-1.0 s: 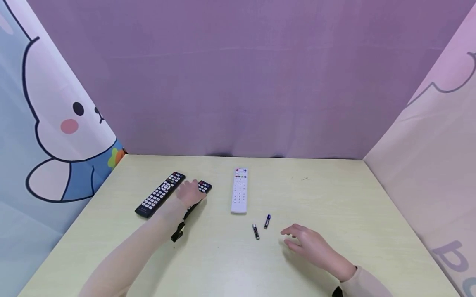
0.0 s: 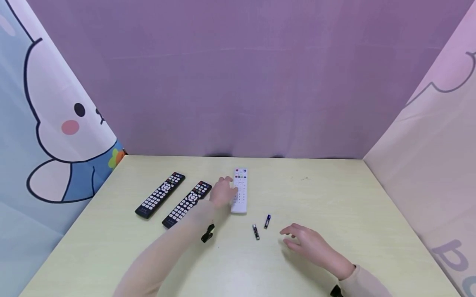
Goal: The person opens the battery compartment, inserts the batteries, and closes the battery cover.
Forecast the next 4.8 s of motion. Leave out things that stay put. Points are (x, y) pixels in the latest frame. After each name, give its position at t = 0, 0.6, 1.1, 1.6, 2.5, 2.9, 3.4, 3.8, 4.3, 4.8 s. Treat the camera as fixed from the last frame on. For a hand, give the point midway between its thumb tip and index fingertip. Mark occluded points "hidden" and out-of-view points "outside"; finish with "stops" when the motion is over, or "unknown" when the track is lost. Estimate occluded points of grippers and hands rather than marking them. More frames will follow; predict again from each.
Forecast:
left hand: (233, 184) (241, 192) (242, 190) (239, 191) (239, 187) (240, 187) (238, 193) (239, 197) (241, 199) (232, 185)
right hand: (282, 238) (283, 238) (283, 239) (282, 238) (277, 235) (273, 229) (267, 222) (263, 217) (259, 218) (260, 221)

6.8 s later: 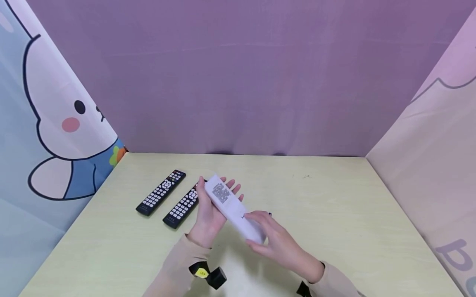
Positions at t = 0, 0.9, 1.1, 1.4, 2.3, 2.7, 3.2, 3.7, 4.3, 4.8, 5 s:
white remote control: (234, 209) (233, 212) (235, 214) (236, 217) (232, 216) (230, 215) (227, 216) (225, 216) stops
white battery cover: (251, 226) (248, 231) (248, 232) (249, 233) (253, 227) (254, 225) (266, 217) (277, 211) (285, 216) (287, 219) (287, 220)
left hand: (211, 178) (214, 179) (217, 181) (220, 182) (211, 181) (209, 180) (205, 182) (201, 182) stops
right hand: (245, 230) (241, 233) (241, 234) (242, 235) (249, 226) (250, 225) (264, 214) (274, 210) (279, 215) (283, 219) (283, 220)

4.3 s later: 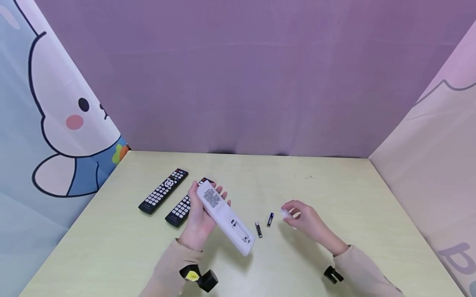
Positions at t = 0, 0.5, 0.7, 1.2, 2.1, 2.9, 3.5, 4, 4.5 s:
white battery cover: (287, 216) (289, 220) (289, 220) (288, 222) (293, 225) stops
right hand: (282, 215) (285, 220) (285, 220) (285, 223) (282, 221) (270, 220) (270, 224) (270, 224) (268, 221)

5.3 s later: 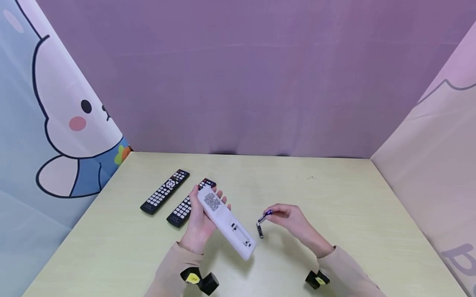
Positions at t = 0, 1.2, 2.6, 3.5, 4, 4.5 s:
blue and black battery: (265, 217) (253, 228) (247, 229) (244, 229) (245, 229) (247, 233)
right hand: (264, 215) (250, 223) (242, 230) (239, 239) stops

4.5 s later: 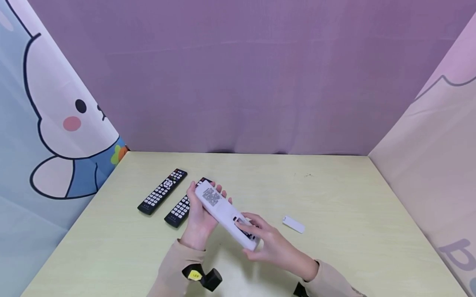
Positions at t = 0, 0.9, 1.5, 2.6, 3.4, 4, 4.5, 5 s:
blue and black battery: (245, 232) (240, 231) (236, 231) stops
black battery with silver tip: (259, 231) (259, 231) (259, 231) (258, 229) (257, 226) (259, 224) (257, 219) (256, 221)
right hand: (238, 238) (238, 239) (246, 224) (254, 226) (256, 230) (257, 227) (255, 221) (254, 220)

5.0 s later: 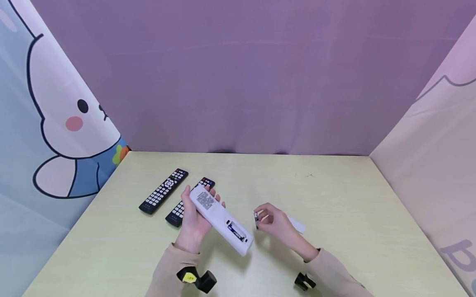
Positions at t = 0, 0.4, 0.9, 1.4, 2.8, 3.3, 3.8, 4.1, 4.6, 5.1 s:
black battery with silver tip: (257, 220) (254, 220) (249, 224) (245, 228) (240, 229) (242, 231) (242, 230) (243, 231) (240, 232) hidden
right hand: (254, 219) (255, 217) (252, 224) (248, 230) (246, 234) (247, 235) (246, 235) (250, 232) (265, 224) (279, 221)

